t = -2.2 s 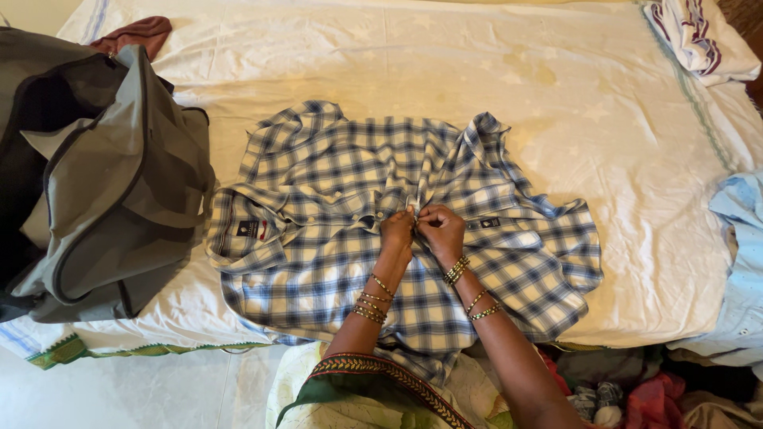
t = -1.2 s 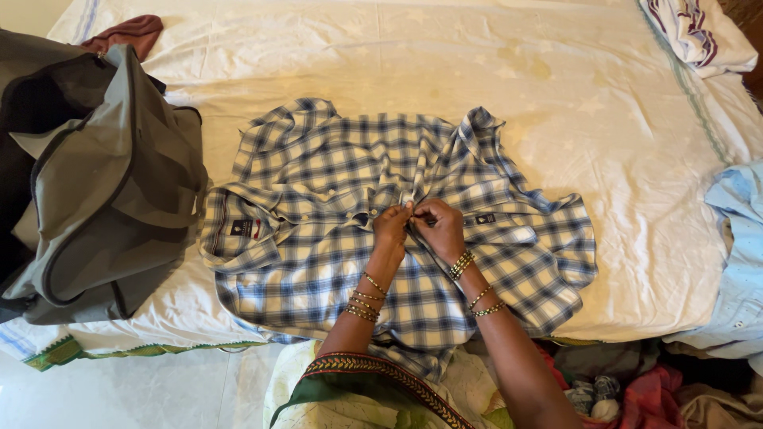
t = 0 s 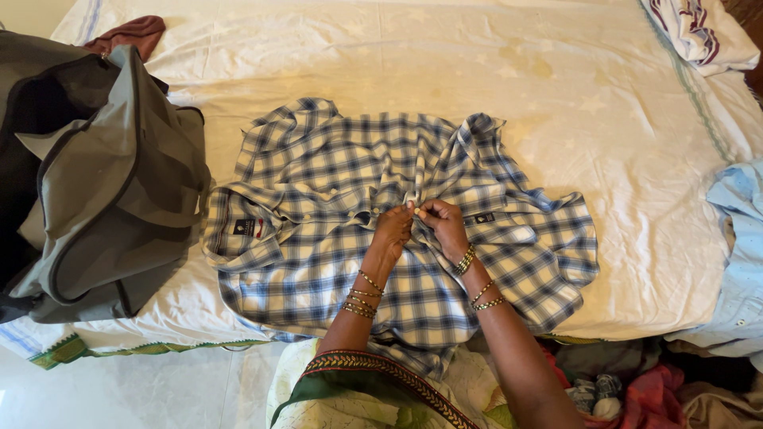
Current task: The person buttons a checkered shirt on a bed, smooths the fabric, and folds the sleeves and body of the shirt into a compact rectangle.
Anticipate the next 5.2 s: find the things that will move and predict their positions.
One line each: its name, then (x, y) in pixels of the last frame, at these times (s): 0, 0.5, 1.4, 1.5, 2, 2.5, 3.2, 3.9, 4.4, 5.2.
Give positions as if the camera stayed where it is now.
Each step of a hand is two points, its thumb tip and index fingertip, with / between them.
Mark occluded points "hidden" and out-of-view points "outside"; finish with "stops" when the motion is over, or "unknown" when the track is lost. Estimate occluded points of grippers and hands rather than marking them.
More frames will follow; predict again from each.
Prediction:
left hand: (411, 201)/(411, 213) (412, 200)/(412, 215) (387, 202)/(394, 218) (389, 203)/(395, 218) (436, 216)/(424, 233) (407, 205)/(407, 227) (456, 229)/(465, 225) (444, 231)/(447, 216) stops
right hand: (418, 212)/(417, 214) (424, 212)/(423, 215) (480, 217)/(497, 195) (473, 218)/(481, 196) (552, 195)/(549, 192) (511, 199)/(506, 190) (451, 199)/(452, 193) (452, 195)/(448, 190) (462, 199)/(460, 195) (455, 214)/(457, 210)

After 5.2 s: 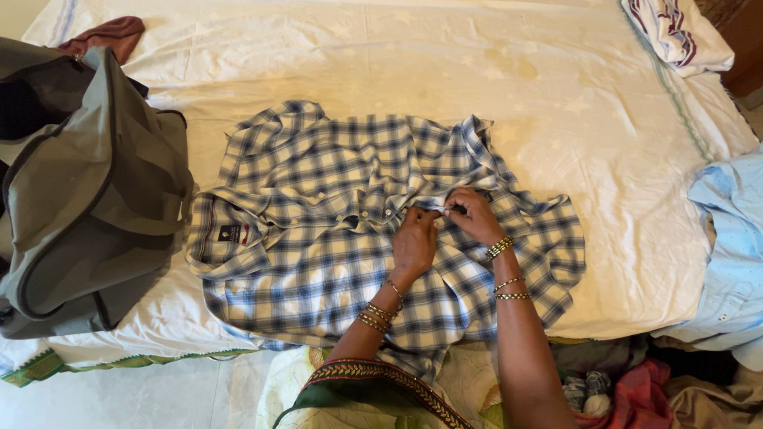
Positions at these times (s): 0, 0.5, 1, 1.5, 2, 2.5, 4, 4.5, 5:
left hand: (436, 226)/(436, 215) (430, 215)/(428, 215) (436, 228)/(438, 217) (432, 228)/(431, 213) (426, 223)/(426, 216) (413, 215)/(410, 211) (413, 213)/(405, 212) (413, 215)/(406, 215) (416, 218)/(411, 217)
right hand: (445, 213)/(448, 209) (435, 224)/(438, 218) (444, 208)/(446, 207) (436, 210)/(439, 210) (432, 209)/(436, 206) (414, 219)/(418, 213) (420, 218)/(420, 213) stops

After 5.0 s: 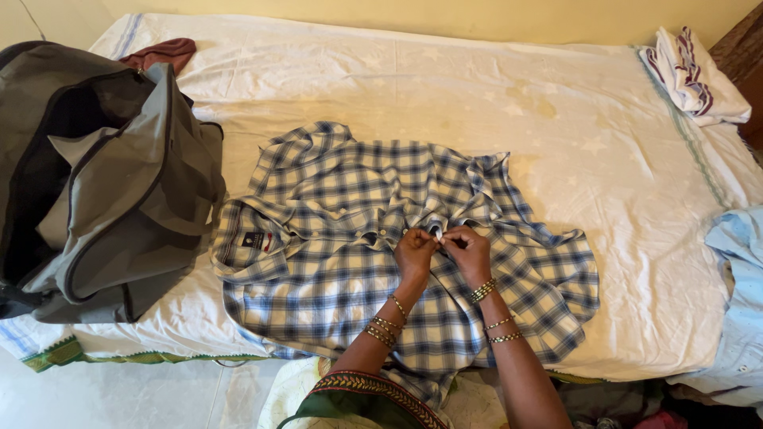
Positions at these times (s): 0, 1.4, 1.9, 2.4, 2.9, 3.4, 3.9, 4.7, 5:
left hand: (435, 239)/(430, 238) (428, 240)/(418, 242) (428, 242)/(417, 243) (425, 238)/(413, 241) (426, 236)/(414, 239) (426, 235)/(415, 238) (430, 237)/(424, 238) (355, 223)/(353, 224) (364, 229)/(363, 227)
right hand: (442, 239)/(442, 237) (435, 245)/(437, 241) (437, 244)/(436, 242) (434, 246)/(439, 242) (435, 239)/(438, 239) (436, 240)/(436, 237) (480, 217)/(494, 206) (498, 226)/(504, 225) (518, 262)/(529, 263)

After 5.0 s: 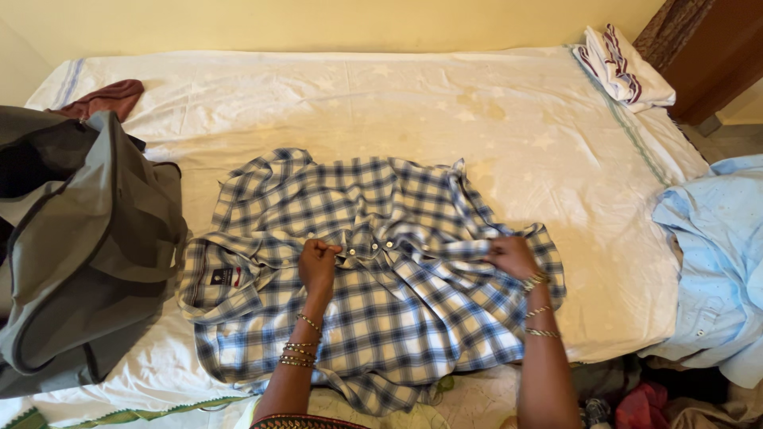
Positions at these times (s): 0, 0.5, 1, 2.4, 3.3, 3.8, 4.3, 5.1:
left hand: (330, 248)/(328, 246) (328, 246)/(328, 245) (337, 238)/(324, 226) (239, 240)/(233, 246) (212, 239)/(217, 245) (212, 239)/(217, 245) (225, 246)/(229, 249) (230, 245)/(229, 247)
right hand: (484, 259)/(494, 259) (473, 206)/(487, 185) (472, 147)/(492, 122) (506, 224)/(515, 229) (482, 244)/(492, 233) (530, 213)/(538, 217) (540, 219)/(548, 213) (540, 197)/(544, 200)

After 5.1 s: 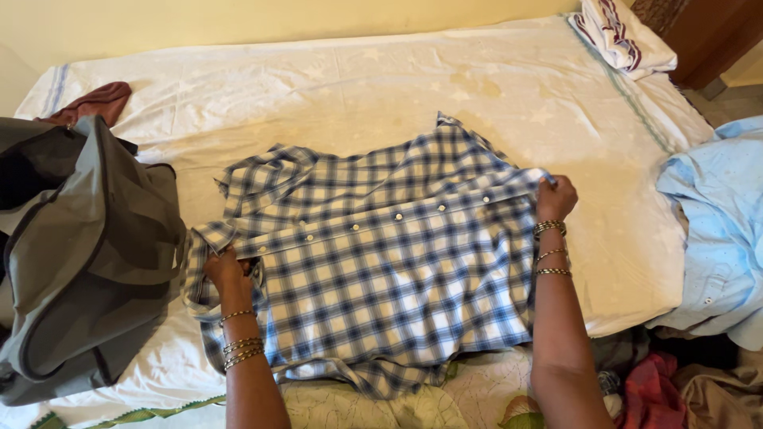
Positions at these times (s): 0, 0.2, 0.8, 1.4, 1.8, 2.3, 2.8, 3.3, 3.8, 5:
blue and white checkered shirt: (376, 245) (379, 249) (382, 249) (380, 252) (375, 253) (376, 258) (375, 249) (372, 242) (367, 233) (357, 241)
left hand: (232, 247)/(231, 249) (231, 250)/(231, 248) (271, 262)/(254, 281) (237, 308)/(176, 304) (193, 301)/(191, 298) (177, 267)/(173, 255) (224, 268)/(207, 279) (192, 259)/(192, 269) (212, 247)/(191, 241) (215, 308)/(213, 318)
right hand: (543, 177)/(546, 181) (534, 190)/(540, 188) (465, 220)/(477, 203) (534, 253)/(542, 254) (542, 218)/(575, 213) (561, 206)/(570, 204) (516, 243)/(544, 249) (547, 205)/(548, 203) (534, 228)/(549, 217) (487, 363)/(484, 364)

